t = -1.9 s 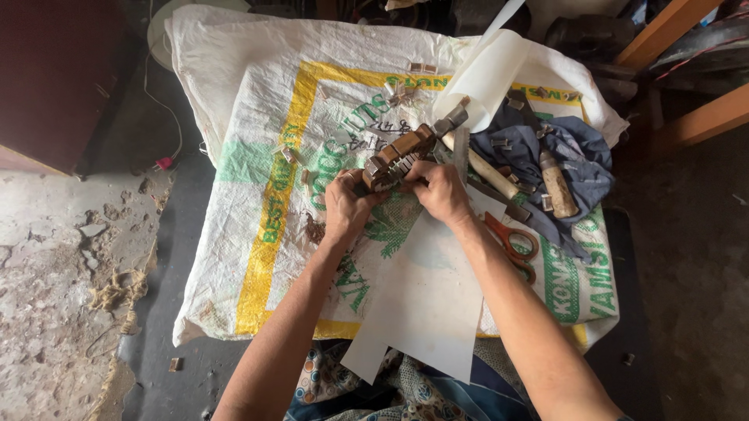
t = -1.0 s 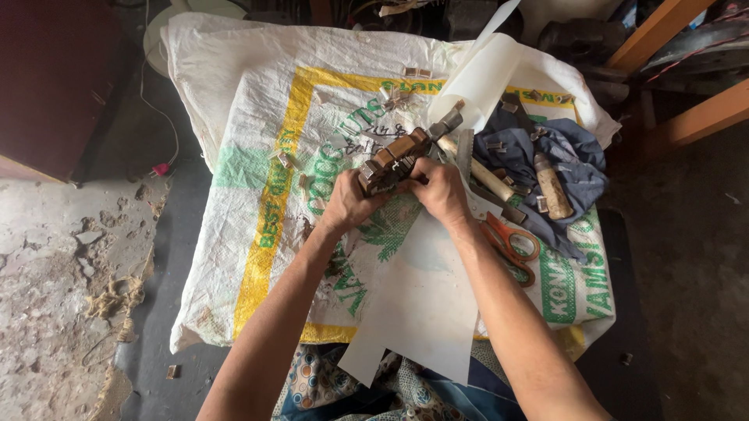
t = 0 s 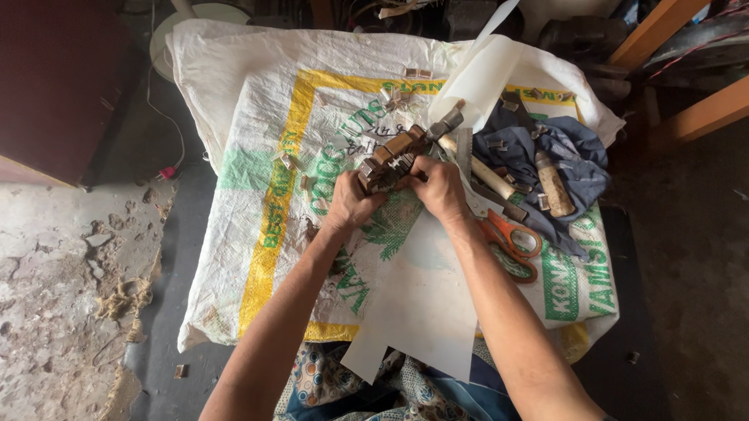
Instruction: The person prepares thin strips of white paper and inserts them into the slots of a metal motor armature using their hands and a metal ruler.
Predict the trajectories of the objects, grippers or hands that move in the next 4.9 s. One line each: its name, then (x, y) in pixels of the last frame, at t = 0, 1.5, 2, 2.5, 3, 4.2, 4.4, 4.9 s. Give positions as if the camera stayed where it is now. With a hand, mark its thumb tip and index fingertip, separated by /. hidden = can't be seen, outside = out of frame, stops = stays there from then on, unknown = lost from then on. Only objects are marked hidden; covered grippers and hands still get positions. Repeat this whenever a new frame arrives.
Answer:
left hand: (380, 196)/(374, 193) (386, 197)/(386, 177) (385, 196)/(375, 170) (388, 194)/(370, 167) (392, 193)/(381, 167) (385, 194)/(356, 156) (384, 195)/(356, 158) (383, 195)/(371, 164)
right hand: (402, 177)/(411, 175) (408, 202)/(401, 186) (412, 194)/(405, 187) (418, 180)/(408, 171) (395, 210)/(385, 176) (402, 213)/(389, 184) (401, 212)/(388, 181) (397, 211)/(388, 182)

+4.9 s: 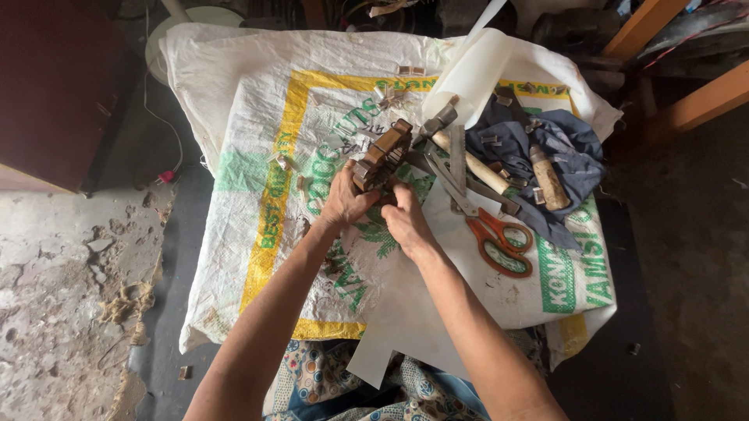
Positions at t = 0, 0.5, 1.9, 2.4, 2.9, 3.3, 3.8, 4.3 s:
metal ruler: (458, 164) (458, 164) (454, 160) (455, 156) (440, 179) (409, 210) (397, 213) (425, 165)
left hand: (373, 195)/(360, 165) (374, 193)/(354, 163) (369, 186)/(324, 162) (444, 220)/(435, 195) (428, 214)/(421, 182) (395, 224)/(389, 185) (389, 220)/(387, 184) (386, 217)/(383, 183)
right hand: (387, 210)/(377, 182) (392, 213)/(381, 181) (453, 189)/(463, 174) (467, 188)/(472, 172) (465, 199)/(477, 181) (417, 211)/(414, 173) (416, 203)/(401, 179) (417, 178)/(414, 173)

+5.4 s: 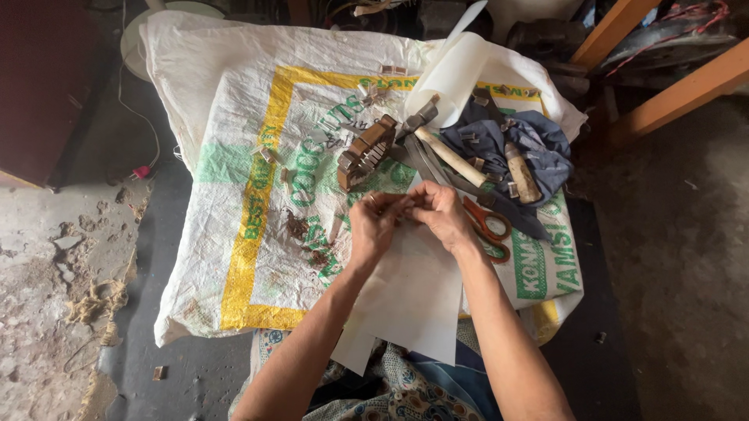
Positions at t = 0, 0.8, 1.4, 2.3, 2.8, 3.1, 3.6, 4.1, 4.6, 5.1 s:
small white paper strip: (401, 208) (405, 204) (408, 211) (408, 214) (408, 217) (411, 220) (415, 221) (411, 220) (404, 227) (405, 214)
left hand: (401, 203)/(403, 198) (404, 197)/(402, 204) (406, 207)/(403, 207) (408, 213)/(400, 214) (408, 213)/(398, 218) (408, 217)/(397, 217) (414, 215)/(405, 212) (403, 216)/(402, 214) (400, 220)/(401, 217) (408, 196)/(405, 206)
right hand: (407, 211)/(408, 202) (409, 205)/(411, 200) (409, 209)/(411, 206) (407, 214)/(409, 210) (411, 216)/(410, 210) (410, 206)/(412, 210) (421, 207)/(423, 207) (411, 208)/(417, 211) (411, 221)/(414, 222) (416, 206)/(415, 206)

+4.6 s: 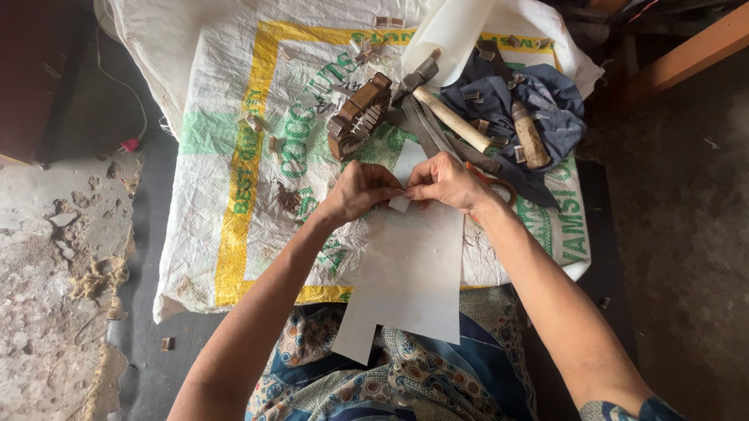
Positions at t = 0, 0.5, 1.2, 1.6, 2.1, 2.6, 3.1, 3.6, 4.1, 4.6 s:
metal ruler: (420, 130) (420, 130) (420, 130) (420, 130) (420, 132) (441, 119) (436, 136) (433, 138) (419, 133) (421, 131)
small white paper strip: (399, 201) (401, 187) (405, 177) stops
left hand: (395, 193)/(396, 191) (403, 168)/(400, 178) (401, 165)/(396, 173) (399, 173)/(393, 175) (401, 174)/(397, 163) (396, 204)/(397, 181) (395, 210)/(404, 181) (396, 212)/(400, 188) (403, 211)/(400, 204) (414, 210)/(394, 214)
right hand: (406, 194)/(409, 195) (412, 178)/(410, 178) (405, 179)/(409, 179) (404, 185)/(406, 186) (428, 150)/(444, 133) (443, 139)/(445, 138) (418, 168)/(429, 148) (410, 171)/(418, 159) (406, 169)/(419, 158) (404, 165)/(415, 155)

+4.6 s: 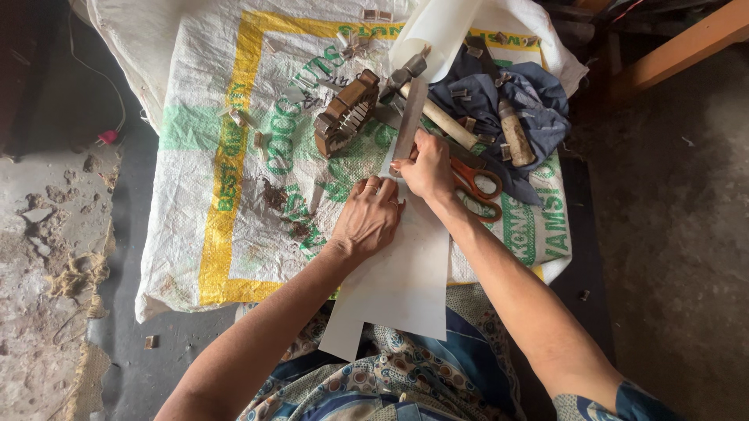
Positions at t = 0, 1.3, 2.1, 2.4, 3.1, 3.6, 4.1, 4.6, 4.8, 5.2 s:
metal ruler: (408, 126) (407, 121) (413, 156) (412, 170) (408, 187) (402, 197) (446, 141) (420, 140) stops
small white paper strip: (389, 177) (386, 169) (385, 172) (386, 175) (390, 181) (390, 183) (386, 174) (377, 168) (375, 160) (389, 170)
left hand: (402, 205)/(382, 209) (386, 210)/(381, 208) (382, 182)/(377, 125) (383, 185)/(376, 122) (373, 183)/(377, 134) (380, 181)/(379, 140) (367, 186)/(384, 137) (366, 178)/(358, 145) (366, 176)/(356, 139) (383, 169)/(382, 169)
right hand: (392, 160)/(403, 150) (399, 152)/(406, 146) (409, 167)/(404, 162) (417, 169)/(404, 159) (409, 176)/(404, 172) (394, 186)/(399, 175) (433, 173)/(448, 148) (393, 174)/(392, 159) (386, 168)/(389, 158) (390, 175)/(393, 168)

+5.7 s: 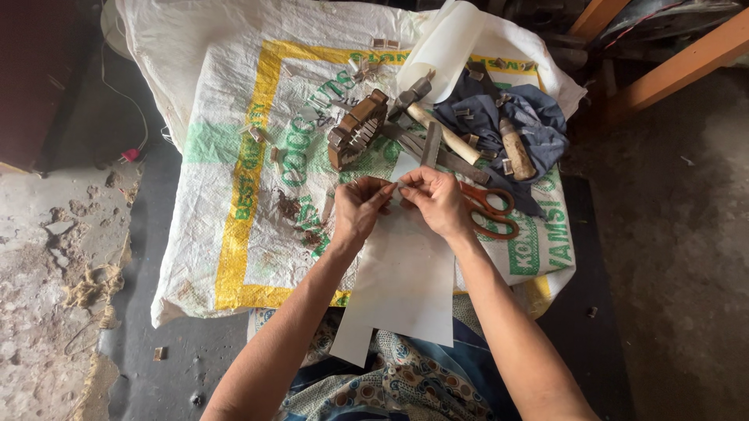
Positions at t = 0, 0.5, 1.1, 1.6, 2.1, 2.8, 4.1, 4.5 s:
small white paper strip: (396, 191) (397, 199) (399, 199) (399, 199) (395, 202) (404, 213) stops
left hand: (392, 185)/(391, 189) (389, 194)/(389, 197) (394, 196)/(391, 200) (396, 198)/(391, 199) (396, 197)/(390, 201) (399, 205)/(392, 206) (400, 202)/(401, 198) (403, 201)/(403, 199)
right hand: (404, 190)/(401, 185) (401, 193)/(398, 192) (397, 196)/(397, 197) (398, 198)/(398, 198) (397, 201)/(396, 202) (405, 200)/(404, 203) (415, 205)/(412, 205) (410, 212)/(410, 211)

